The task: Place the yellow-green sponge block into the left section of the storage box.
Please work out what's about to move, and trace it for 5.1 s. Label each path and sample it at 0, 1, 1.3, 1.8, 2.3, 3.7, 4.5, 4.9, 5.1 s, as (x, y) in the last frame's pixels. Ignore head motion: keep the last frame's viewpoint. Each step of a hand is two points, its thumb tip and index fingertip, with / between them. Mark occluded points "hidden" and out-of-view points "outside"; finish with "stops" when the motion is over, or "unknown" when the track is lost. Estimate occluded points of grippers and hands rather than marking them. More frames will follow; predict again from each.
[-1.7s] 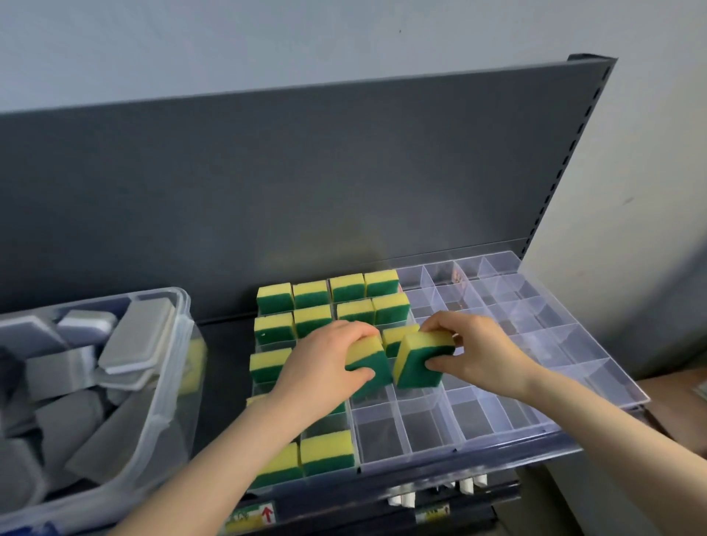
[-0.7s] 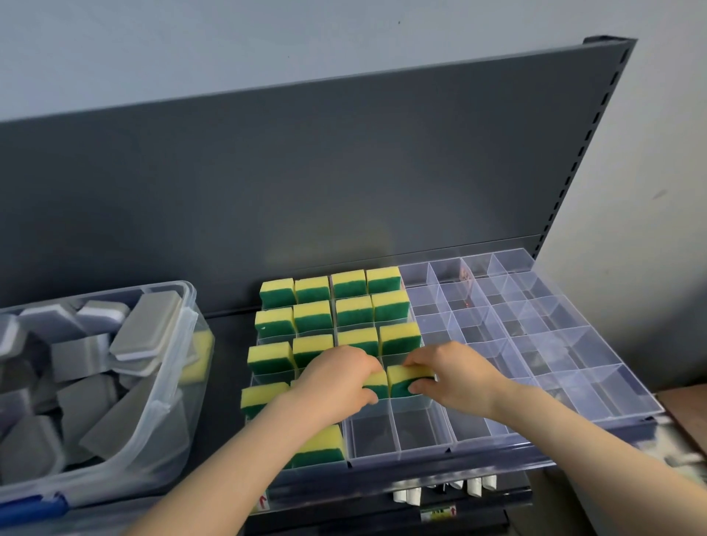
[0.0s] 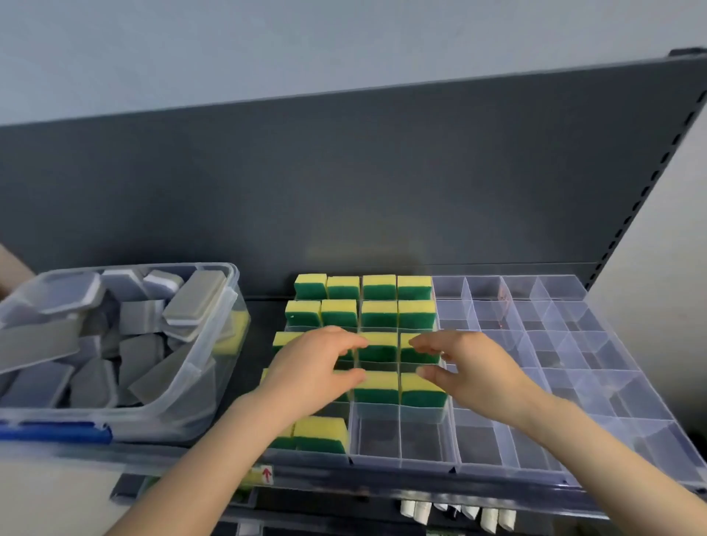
yellow-green sponge: hidden hidden hidden hidden hidden (127, 292) (71, 300) (87, 337) (95, 343)
yellow-green sponge: (231, 333) (231, 333) (231, 333) (231, 333) (231, 333) (231, 333) (128, 317) (164, 350) (163, 354)
left hand: (372, 367)/(375, 330) (2, 381)/(16, 361) (9, 358)/(18, 337) (25, 321)/(33, 305) (138, 293)/(153, 275) (119, 296)/(124, 276) (68, 312)/(76, 289) (93, 317)/(105, 316) (90, 325)/(113, 325)
right hand: (417, 366)/(405, 334) (148, 364)/(140, 334) (148, 335)/(139, 297) (181, 319)/(161, 305) (68, 363)/(31, 371) (203, 292)/(200, 290) (118, 321)/(131, 296) (138, 332)/(145, 327) (119, 351)/(137, 337)

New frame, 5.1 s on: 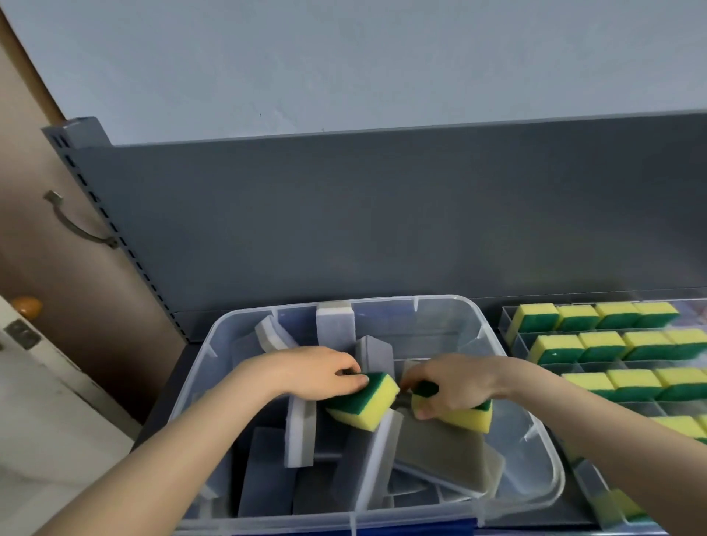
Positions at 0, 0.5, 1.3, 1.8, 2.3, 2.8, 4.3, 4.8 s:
yellow-green sponge: (363, 400) (376, 351) (577, 326) outside outside outside outside outside
yellow-green sponge: (455, 409) (456, 361) outside outside outside outside outside outside
left hand: (367, 378)/(362, 375) (374, 345)/(376, 323) (606, 334)/(622, 295) outside outside outside outside outside
right hand: (411, 410)/(396, 388) (410, 305)/(431, 323) outside outside outside outside outside outside

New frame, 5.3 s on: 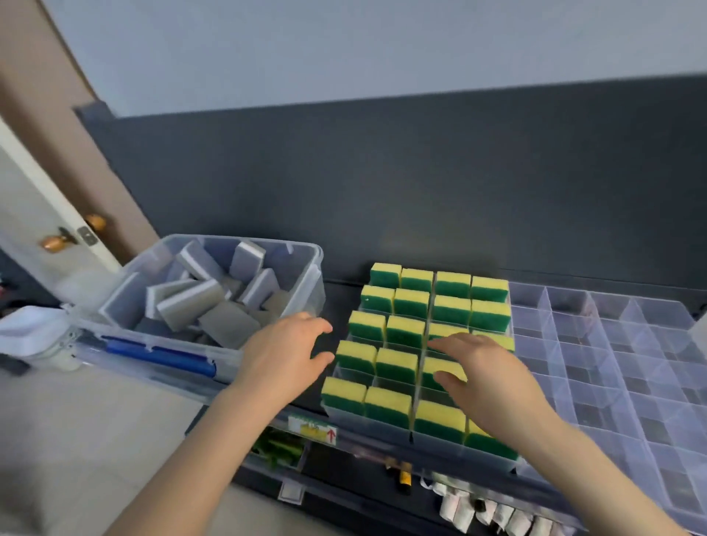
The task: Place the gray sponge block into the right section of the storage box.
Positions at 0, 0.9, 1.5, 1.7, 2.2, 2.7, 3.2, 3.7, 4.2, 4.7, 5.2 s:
gray sponge: (229, 324) (197, 322) (225, 281) (217, 267) (183, 223) (171, 235) (180, 238) (197, 237) (297, 276) (463, 354) (536, 294)
gray sponge: (191, 304) (173, 298) (183, 304) (183, 304) (183, 304) (182, 299) (190, 234) (213, 238) (346, 317) (643, 498) outside
left hand: (336, 345)/(337, 316) (148, 300)/(158, 277) (186, 254)/(193, 242) (199, 253)/(210, 248) (172, 212)/(176, 204) (161, 225)/(165, 214) (171, 229)/(177, 219) (189, 224)/(197, 204) (288, 259)/(301, 233) (471, 342)/(479, 300) (548, 283)/(552, 249)
right hand: (432, 360)/(421, 324) (201, 321)/(196, 298) (220, 286)/(222, 280) (207, 262)/(207, 262) (217, 257)/(223, 270) (199, 281)/(210, 272) (200, 247)/(217, 244) (220, 243)/(235, 245) (352, 322)/(401, 289) (673, 498)/outside outside

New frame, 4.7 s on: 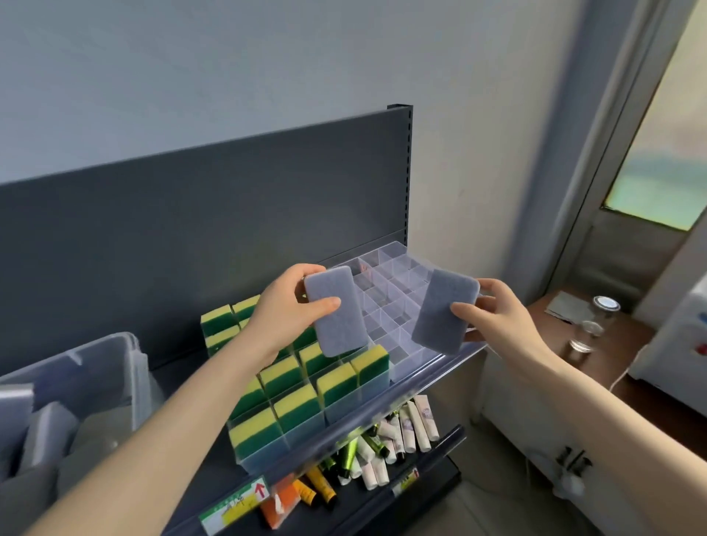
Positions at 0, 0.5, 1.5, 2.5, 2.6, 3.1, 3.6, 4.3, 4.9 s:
gray sponge: (336, 311) (346, 259) (331, 242) (335, 265) stops
gray sponge: (445, 312) (449, 265) (364, 237) (358, 254) (357, 259) (355, 261) (357, 256) (357, 256) hidden
left hand: (338, 296)/(326, 270) (347, 250)/(338, 230) (330, 244)/(320, 230) (333, 267)/(328, 252) (332, 269)/(325, 255) (333, 275)/(327, 259) (301, 264)/(290, 255) (191, 363)/(173, 351) outside
right hand: (452, 303)/(466, 286) (453, 256)/(462, 241) (373, 238)/(369, 224) (368, 252)/(357, 242) (367, 259)/(356, 249) (367, 260)/(353, 252) (353, 245)/(337, 229) (287, 305)/(263, 287) (134, 413)/(100, 396)

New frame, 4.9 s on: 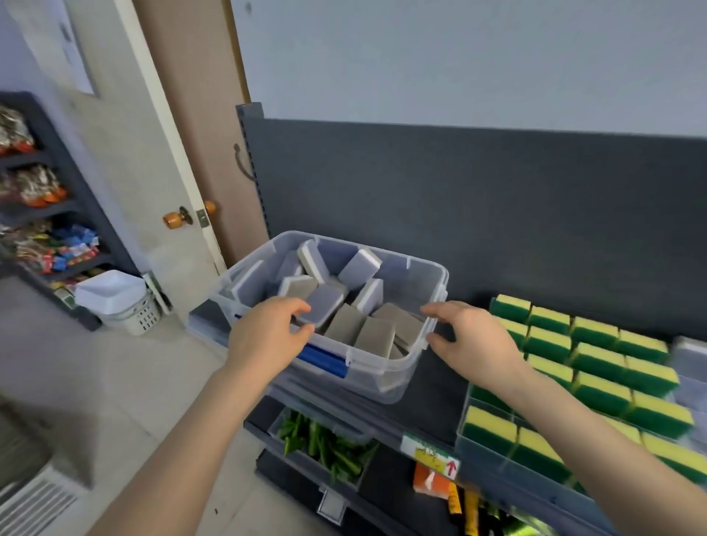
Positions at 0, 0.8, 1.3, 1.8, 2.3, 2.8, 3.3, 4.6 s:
gray sponge: (296, 288) (296, 288) (296, 288) (296, 288) (296, 288) (291, 308) (311, 236) (539, 303)
gray sponge: (321, 303) (321, 303) (321, 303) (321, 305) (322, 297) (339, 283) (353, 249) (638, 370)
left hand: (311, 320)/(310, 300) (272, 269)/(277, 258) (286, 269)/(298, 257) (304, 266)/(317, 259) (306, 261)/(313, 261) (300, 308)/(316, 297) (318, 240)/(318, 229) (551, 306)/(571, 271)
right hand: (430, 331)/(419, 302) (344, 278)/(336, 265) (319, 297)/(329, 281) (337, 288)/(346, 289) (327, 296)/(332, 294) (351, 278)/(355, 278) (362, 244)/(370, 243) (652, 373)/(683, 337)

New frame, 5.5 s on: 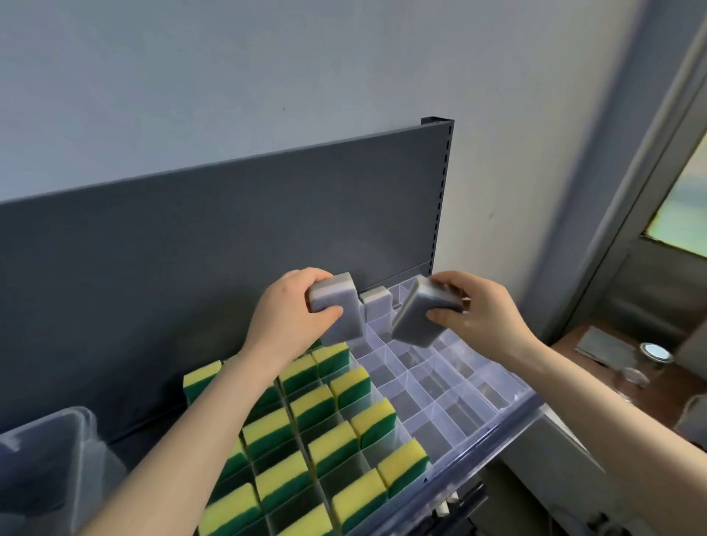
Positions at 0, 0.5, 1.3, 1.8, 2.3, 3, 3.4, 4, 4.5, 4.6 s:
gray sponge: (337, 308) (343, 289) (368, 313) (372, 324) (371, 331) (369, 333) (369, 333) (369, 333) hidden hidden
gray sponge: (424, 312) (400, 282) (402, 303) (399, 312) (393, 320) (397, 319) (397, 319) (397, 319) hidden hidden
left hand: (338, 303)/(331, 278) (342, 293)/(332, 274) (367, 314)/(352, 295) (372, 328)/(362, 308) (364, 338)/(359, 320) (376, 319)/(358, 293) (315, 349)/(293, 333) outside outside outside
right hand: (433, 314)/(428, 283) (406, 282)/(397, 260) (403, 302)/(388, 286) (403, 314)/(385, 298) (398, 324)/(381, 316) (399, 310)/(382, 288) (368, 314)/(348, 300) (195, 466)/(170, 441) outside outside

